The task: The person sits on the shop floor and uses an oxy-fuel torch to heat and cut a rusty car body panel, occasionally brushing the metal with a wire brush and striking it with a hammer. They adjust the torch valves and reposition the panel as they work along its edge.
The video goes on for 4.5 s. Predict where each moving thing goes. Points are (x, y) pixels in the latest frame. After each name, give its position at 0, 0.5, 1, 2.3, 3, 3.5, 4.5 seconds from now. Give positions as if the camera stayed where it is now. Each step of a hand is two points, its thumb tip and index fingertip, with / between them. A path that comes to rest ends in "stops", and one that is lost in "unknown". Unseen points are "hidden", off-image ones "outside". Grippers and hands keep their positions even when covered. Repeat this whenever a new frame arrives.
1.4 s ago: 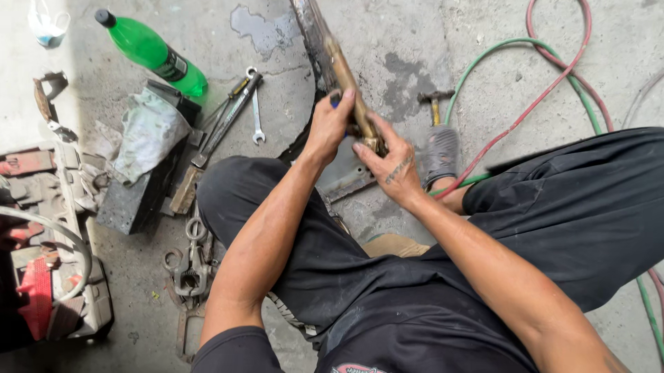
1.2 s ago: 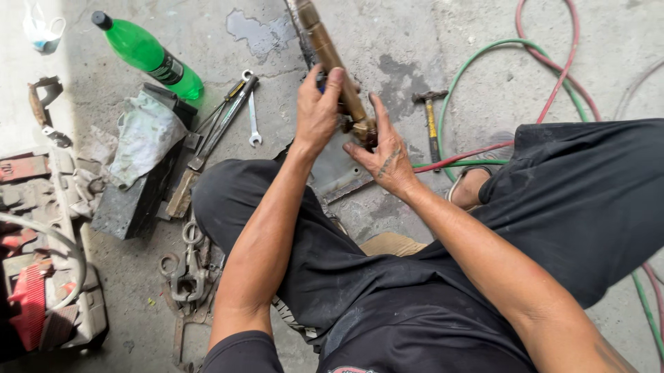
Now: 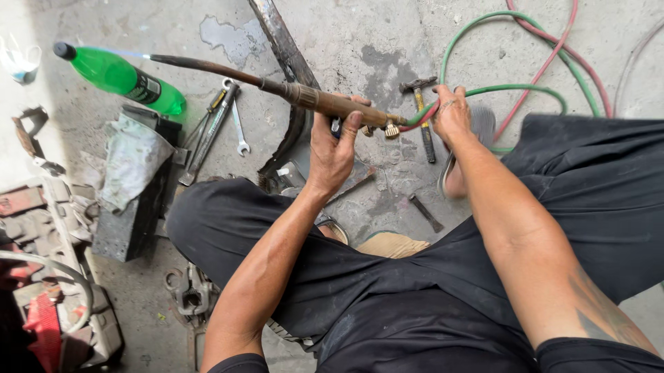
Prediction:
brass oxy-fuel torch: (316, 100) (333, 106) (340, 135) (344, 156) (336, 150) (333, 144) (331, 128)
red and green gas hoses: (446, 102) (423, 140) (415, 215) stops
yellow-handled hammer: (422, 114) (422, 114) (422, 114) (404, 109) (375, 76) (318, 93) (312, 89)
left hand: (357, 115)/(348, 100) (356, 133)/(349, 117) (353, 149)/(348, 152) (358, 164)/(356, 170) (351, 166)/(351, 166) (350, 161)/(352, 160) (344, 142)/(348, 144)
right hand: (431, 112)/(432, 88) (398, 156)/(400, 149) (378, 184)/(374, 175) (393, 122)/(395, 123) (346, 112)/(358, 96) (328, 118)/(337, 91) (323, 114)/(329, 92)

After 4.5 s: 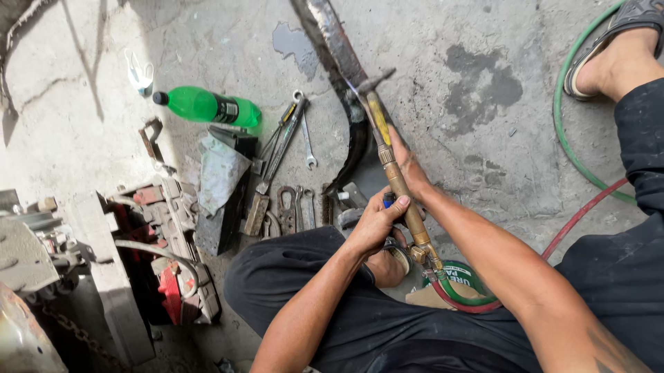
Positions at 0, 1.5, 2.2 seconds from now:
yellow-handled hammer: (380, 119) (390, 139) (389, 143)
left hand: (407, 196)/(413, 193) (409, 201)/(413, 207) (409, 206)/(414, 208)
right hand: (391, 144)/(401, 116) (395, 168)/(405, 135) (390, 164)/(402, 137)

